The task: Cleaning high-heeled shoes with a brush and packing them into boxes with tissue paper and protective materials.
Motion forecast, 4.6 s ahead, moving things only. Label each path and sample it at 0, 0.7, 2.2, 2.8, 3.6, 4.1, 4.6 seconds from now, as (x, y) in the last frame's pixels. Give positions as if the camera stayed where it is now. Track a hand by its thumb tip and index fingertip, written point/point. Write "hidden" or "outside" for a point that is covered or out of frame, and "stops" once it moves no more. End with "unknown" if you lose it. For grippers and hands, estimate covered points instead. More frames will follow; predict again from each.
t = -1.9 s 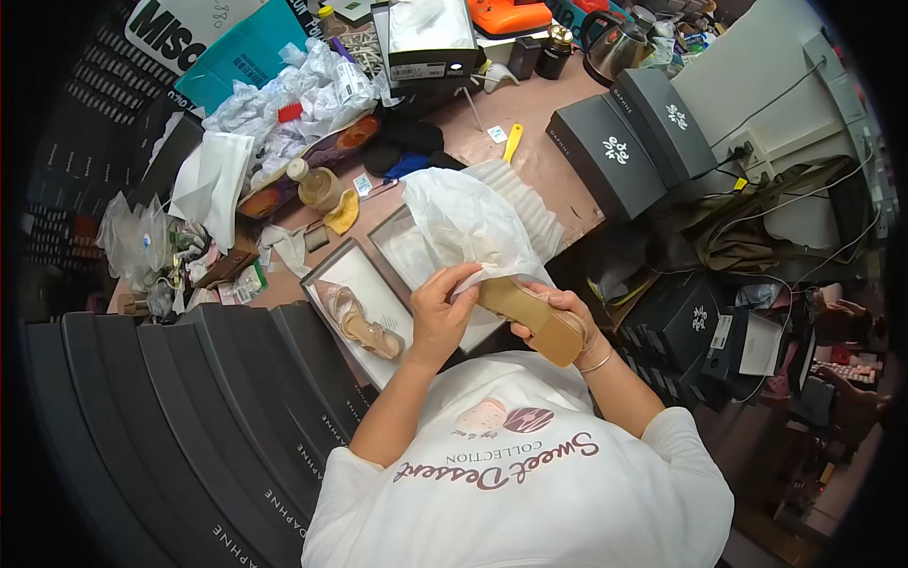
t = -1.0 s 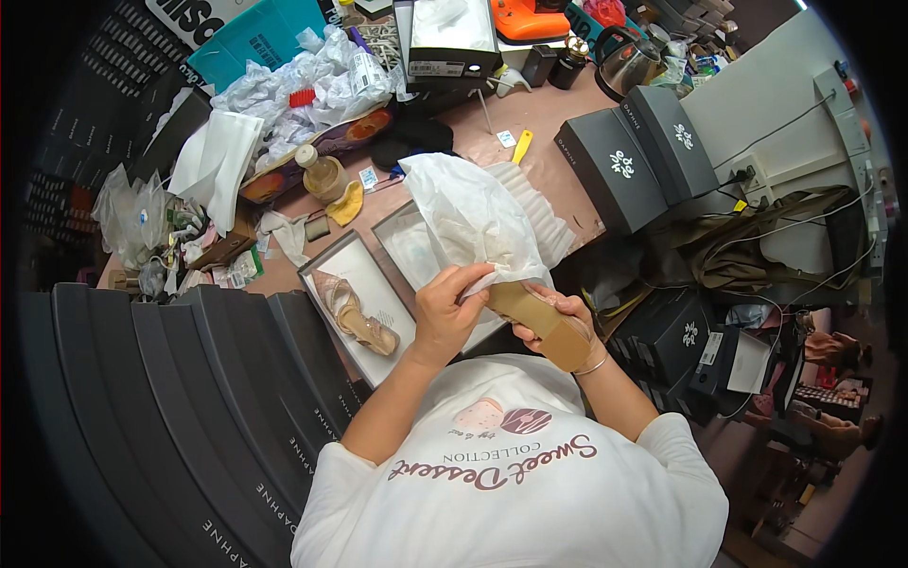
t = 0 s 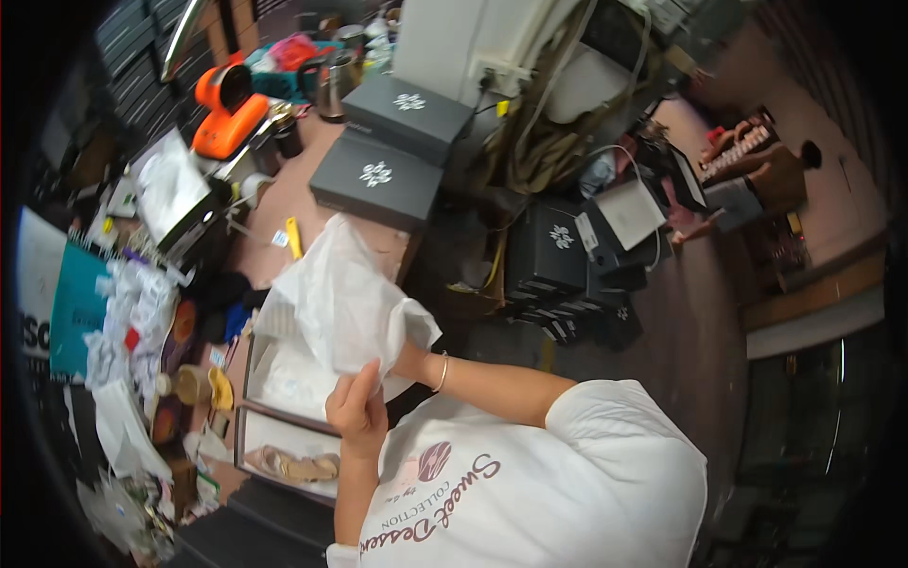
white shoe dust bag: (345, 302) (365, 240) (344, 247) stops
beige block-heel sandal: (294, 464) (294, 464) (294, 464) (279, 458) (333, 382) (345, 381) hidden
white shoe dust bag: (294, 383) (313, 382) (363, 388) (393, 388) (271, 330) (267, 327) (306, 341)
left hand: (372, 382)/(374, 360) (374, 371)/(356, 352) (320, 444)/(304, 433) (392, 461)/(383, 456) (295, 380)/(284, 370) (287, 385)/(280, 379) (352, 406)/(339, 388)
right hand: (355, 328)/(342, 333) (359, 259)/(358, 252) (348, 459)/(351, 442) (323, 468)/(287, 452) (347, 378)/(320, 351) (374, 350)/(348, 366) (334, 349)/(310, 354)

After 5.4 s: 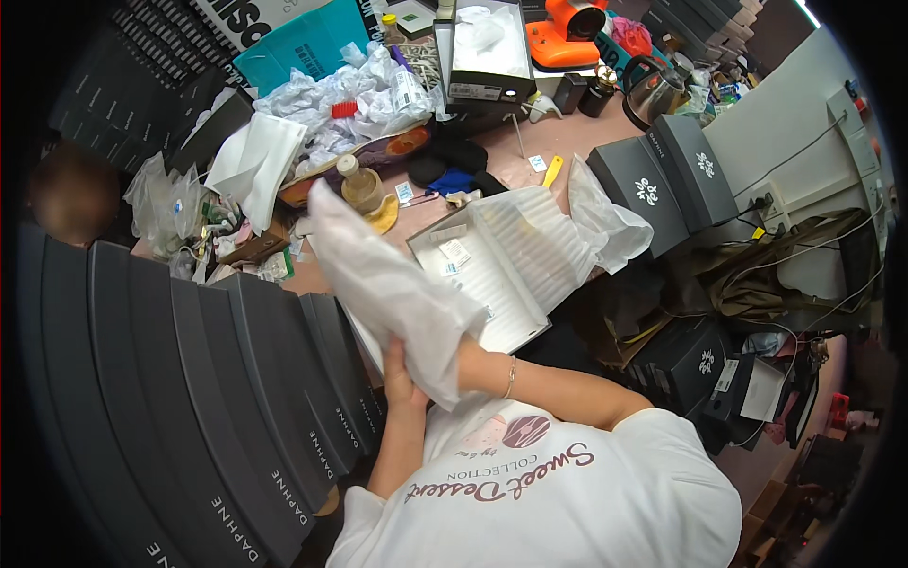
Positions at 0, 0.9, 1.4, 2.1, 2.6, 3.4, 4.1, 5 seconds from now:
white shoe dust bag: (394, 294) (611, 279) (620, 235) (598, 240) (597, 247) (598, 247) (602, 247) (626, 264)
ribbed white foam sheet: (531, 244) (531, 244) (531, 244) (531, 244) (531, 244) (531, 244) (531, 244) (531, 225)
small barcode tag: (455, 253) (449, 246) (463, 240) (465, 242) (471, 246) (474, 277) (492, 310) hidden
left hand: (396, 335)/(402, 315) (447, 278)/(451, 250) (441, 277)/(443, 253) (465, 259)/(459, 254) (465, 269)/(460, 234) (457, 289)/(448, 269) (474, 321)/(472, 312) (594, 255)/(569, 227)
right hand: (409, 356)/(402, 324) (633, 258)/(610, 253) (636, 229)/(617, 223) (611, 243)/(592, 232) (611, 252)/(594, 240) (608, 251)/(590, 242) (618, 249)/(598, 239) (632, 254)/(618, 249)

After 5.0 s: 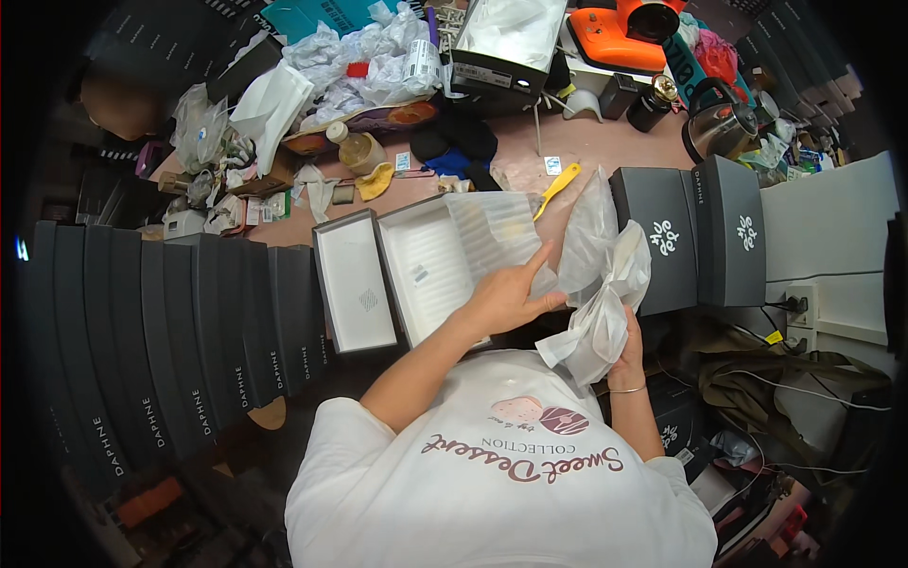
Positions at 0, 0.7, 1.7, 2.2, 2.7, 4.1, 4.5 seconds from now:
white shoe dust bag: (587, 231) (587, 231) (587, 231) (587, 231) (587, 231) (513, 169) (404, 314)
white shoe dust bag: (606, 312) (574, 302) (668, 358) (430, 256) (433, 267) hidden hidden
ribbed white foam sheet: (492, 241) (361, 286) (456, 210) (471, 272) (454, 275) (466, 247) (466, 247)
left hand: (558, 296)/(547, 254) (309, 307)/(304, 285) (319, 287)/(316, 270) (344, 318)/(337, 301) (362, 330)/(353, 309) (465, 234)/(484, 226) (336, 321)/(325, 275)
right hand: (615, 305)/(605, 292) (582, 303)/(563, 289) (674, 387)/(642, 347) (435, 275)/(442, 253) (434, 295)/(442, 276) (452, 306)/(384, 274) (460, 341)/(449, 293)

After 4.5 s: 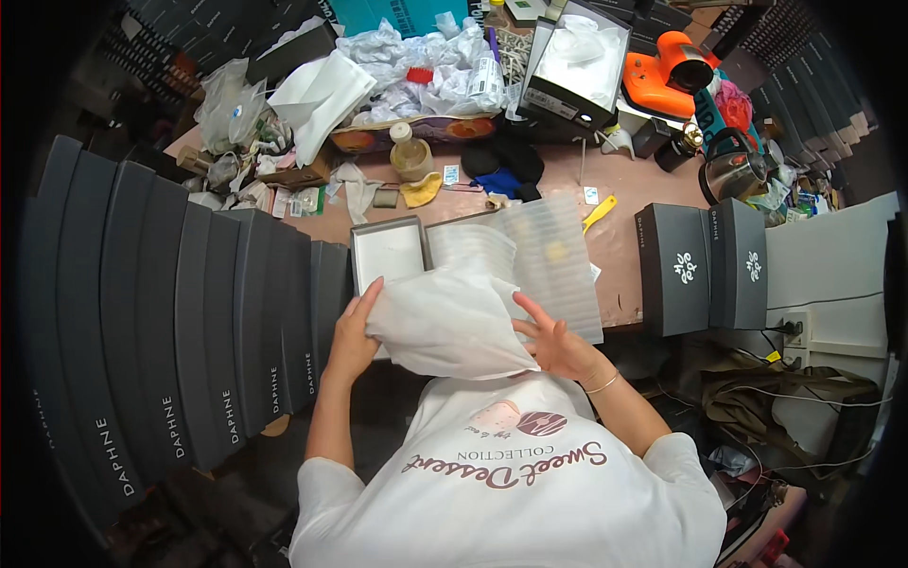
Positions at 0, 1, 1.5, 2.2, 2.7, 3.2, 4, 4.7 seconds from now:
white shoe dust bag: (448, 324) (477, 286) (480, 293) (491, 279) (485, 272) (588, 229) (634, 269) (627, 265)
ribbed white foam sheet: (536, 263) (536, 263) (536, 263) (536, 263) (536, 263) (520, 301) (619, 299) (543, 286)
small barcode tag: hidden (599, 254) hidden hidden hidden (505, 282) stops
left hand: (381, 326)/(378, 276) (505, 298)/(492, 291) (454, 348)/(437, 322) (476, 351)/(458, 317) (502, 346)/(502, 313) (489, 338)/(486, 329) (472, 333)/(475, 320) (484, 281)/(474, 260)
right hand: (528, 348)/(511, 303) (586, 261)/(591, 254) (529, 344)/(525, 331) (489, 295)/(493, 280) (490, 260)/(487, 224) (619, 225)/(610, 200) (653, 273)/(672, 258) (653, 262)/(651, 258)

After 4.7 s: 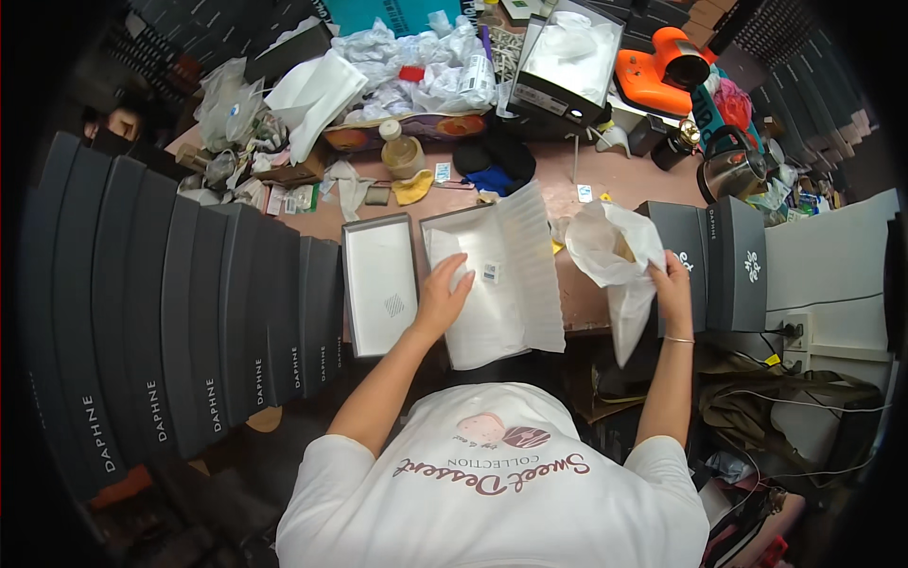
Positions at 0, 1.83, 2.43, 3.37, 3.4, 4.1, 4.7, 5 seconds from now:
gray shoebox base: (472, 284) (468, 297) (459, 293) (686, 262) stops
gray shoebox lid: (383, 285) (464, 278) (459, 284) (719, 257) stops
gray shoebox base: hidden hidden hidden hidden hidden (108, 433) (435, 399) (460, 348)
gray shoebox lid: hidden hidden hidden hidden hidden hidden (399, 351) (433, 284)
left hand: (473, 279)/(463, 257) (449, 323)/(436, 306) (431, 296)/(433, 306) (555, 372)/(558, 339) (542, 376)/(545, 345) (406, 420)/(390, 390) (383, 341)/(401, 309) (408, 313)/(424, 291)
right hand: (647, 262)/(645, 259) (501, 270)/(507, 266) (488, 280)/(498, 269) (720, 220)/(722, 192) (705, 207)/(706, 170) (160, 419)/(102, 463) (514, 381)/(454, 377) (528, 350)/(480, 331)

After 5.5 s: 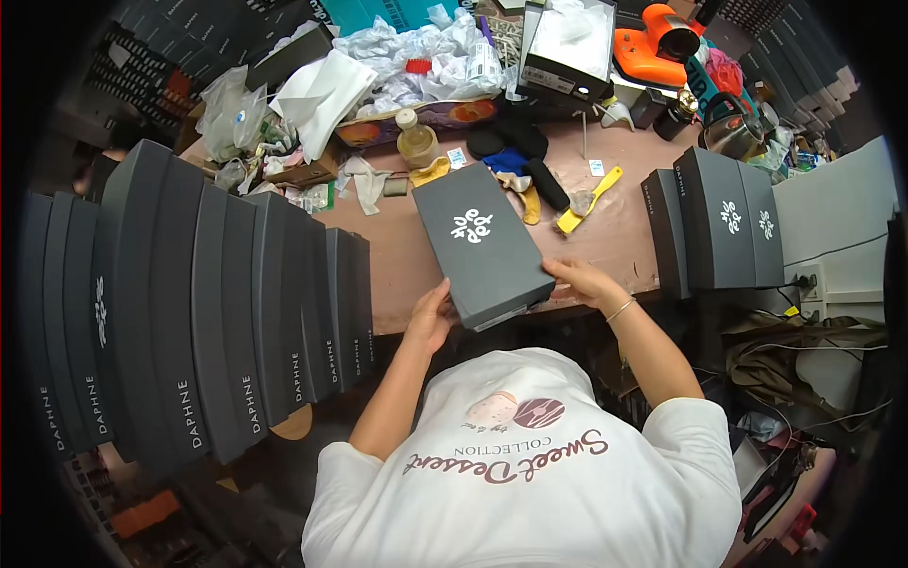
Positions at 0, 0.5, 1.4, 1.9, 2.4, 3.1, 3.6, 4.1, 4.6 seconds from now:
gray shoebox base: (497, 291) (478, 223) stops
gray shoebox lid: (475, 234) (420, 243) (370, 235) stops
white tissue paper: hidden (485, 247) (390, 203) (418, 258) (414, 248) (388, 239) stops
black high-heeled shoe: hidden hidden (487, 251) (489, 249) (525, 215) (501, 290) (436, 247) (443, 268) (426, 258)
white foam shoe insert: hidden hidden hidden hidden (499, 178) (440, 277) (429, 293) (466, 249) (488, 224)
left hand: (447, 280)/(457, 281) (451, 296)/(421, 246) (382, 228)/(374, 214) (418, 299)/(414, 290) (416, 254)/(396, 214) (420, 208)/(436, 224) (392, 253)/(417, 246) (411, 251)/(446, 257) (385, 248)/(429, 253)
right hand: (544, 259)/(542, 273) (458, 341)/(464, 318) (480, 183)/(471, 174) (501, 232)/(491, 213) (536, 206)/(520, 178) (489, 271)/(462, 262) (427, 290)/(429, 264) (467, 251)/(468, 252) (494, 222)/(489, 226)

